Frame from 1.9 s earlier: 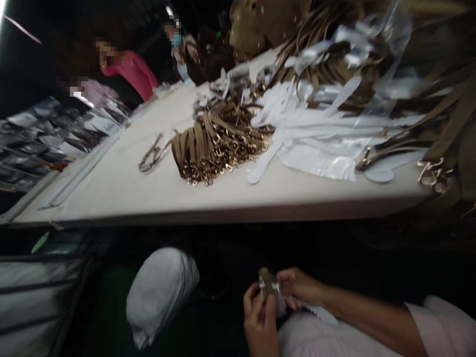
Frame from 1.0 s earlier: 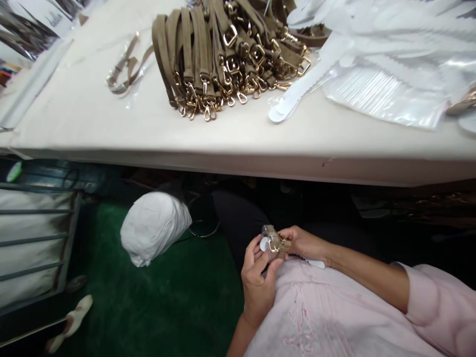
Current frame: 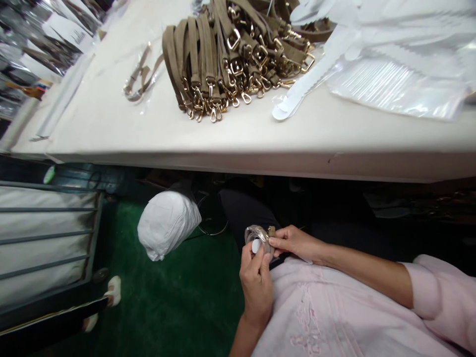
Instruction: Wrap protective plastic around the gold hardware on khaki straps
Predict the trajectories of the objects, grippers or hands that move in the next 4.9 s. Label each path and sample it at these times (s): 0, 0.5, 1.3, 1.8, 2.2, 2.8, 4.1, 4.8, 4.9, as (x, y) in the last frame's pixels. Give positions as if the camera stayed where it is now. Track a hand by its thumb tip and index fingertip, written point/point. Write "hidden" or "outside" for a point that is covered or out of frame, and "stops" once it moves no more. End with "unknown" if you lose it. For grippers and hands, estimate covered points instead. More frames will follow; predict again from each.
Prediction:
white serrated plastic tie: (259, 247) (264, 246) (264, 245) (263, 238) (258, 241) stops
left hand: (265, 255)/(268, 242) (269, 251)/(269, 240) (269, 250)/(271, 242) (262, 246)/(264, 242) (257, 240)/(257, 242) (254, 243)/(256, 246) (254, 244)/(259, 238) (254, 241)/(254, 244) (254, 241)/(254, 243)
right hand: (268, 241)/(271, 250) (271, 241)/(276, 247) (275, 248)/(267, 250) (267, 239)/(268, 242) (264, 245)/(262, 249) (258, 242)/(266, 246) (260, 241)/(261, 245) (266, 246)/(266, 254) (267, 247)/(267, 255)

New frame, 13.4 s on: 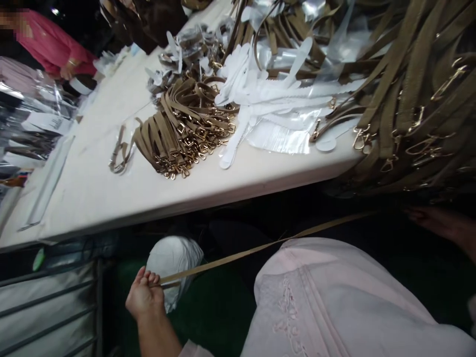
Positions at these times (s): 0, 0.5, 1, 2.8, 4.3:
long khaki strap: (271, 244) (267, 246) (291, 219) hidden (293, 212)
left hand: (154, 274)/(147, 269) (191, 285)/(194, 282) (212, 256)/(210, 269) (209, 208)/(212, 212) (157, 203)/(146, 176)
right hand: (405, 204)/(403, 203) (437, 194)/(426, 195) unknown

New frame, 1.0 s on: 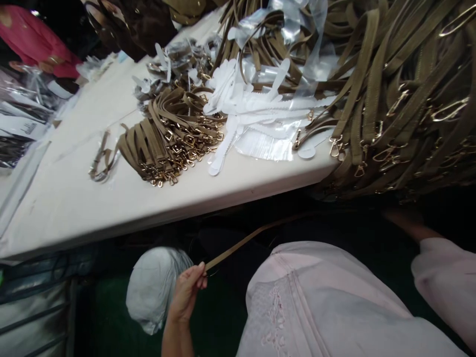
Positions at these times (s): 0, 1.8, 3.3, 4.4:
long khaki strap: (279, 223) hidden (278, 217) (242, 208)
short khaki strap with gold buckle: hidden hidden (110, 190) (231, 235)
left hand: (200, 267)/(199, 281) (196, 216)/(200, 220) (139, 214)/(128, 186) (214, 285)/(222, 270)

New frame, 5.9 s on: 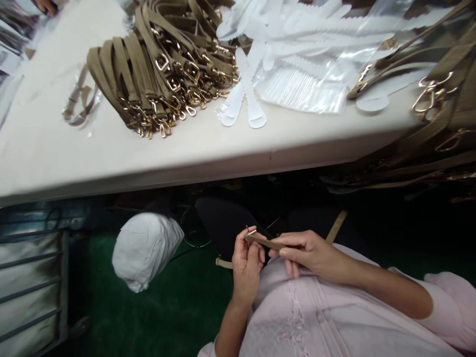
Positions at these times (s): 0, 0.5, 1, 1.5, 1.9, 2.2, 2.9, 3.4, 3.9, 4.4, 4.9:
long khaki strap: (294, 252) (291, 252) (293, 253) (295, 252) (278, 239) (283, 235) (268, 238) (277, 240) (265, 243) (269, 243) (308, 222)
short khaki strap with gold buckle: (239, 256) (239, 258) (247, 251) (256, 256) (246, 239) (242, 239) (256, 246) (251, 245) (258, 252) (259, 252) (259, 258)
left hand: (254, 240)/(253, 230) (252, 241)/(250, 227) (256, 245)/(255, 227) (266, 249)/(271, 237) (246, 233)/(245, 231) (242, 234)/(242, 227) (256, 240)/(256, 233) (249, 239)/(250, 234) (259, 246)/(260, 240) (265, 245)/(267, 237) (275, 244)/(277, 235)
right hand: (275, 252)/(265, 253) (275, 240)/(274, 257) (275, 242)/(277, 257) (272, 234)/(269, 237) (287, 242)/(279, 243) (291, 232)/(294, 248) (280, 235)/(280, 246) (291, 228)/(272, 225) (282, 242)/(272, 243) (277, 250)/(267, 233) (288, 224)/(284, 227)

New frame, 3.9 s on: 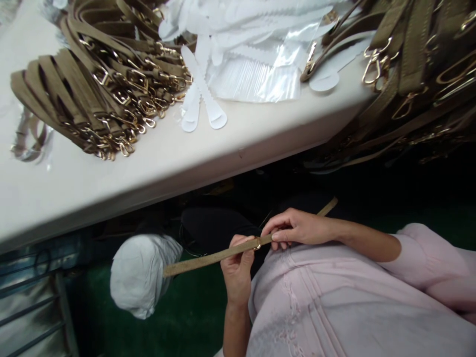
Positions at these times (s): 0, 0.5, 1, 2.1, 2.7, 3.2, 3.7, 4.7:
long khaki strap: (257, 243) (259, 243) (293, 213) (290, 213) (286, 208) (276, 215) (264, 223) (265, 230)
short khaki strap with gold buckle: (251, 253) (252, 254) (251, 260) (252, 263) (246, 259) (250, 246) (255, 233) (233, 265)
left hand: (251, 247)/(252, 241) (257, 245)/(256, 236) (266, 241)/(266, 233) (267, 232)/(269, 231) (264, 230)/(270, 231) (257, 75)/(251, 81) (256, 214)/(253, 201) (260, 249)/(257, 234)
right hand: (271, 239)/(263, 241) (266, 249)/(254, 233) (273, 220)/(272, 223) (270, 225)/(267, 230) (269, 226)/(266, 231) unknown

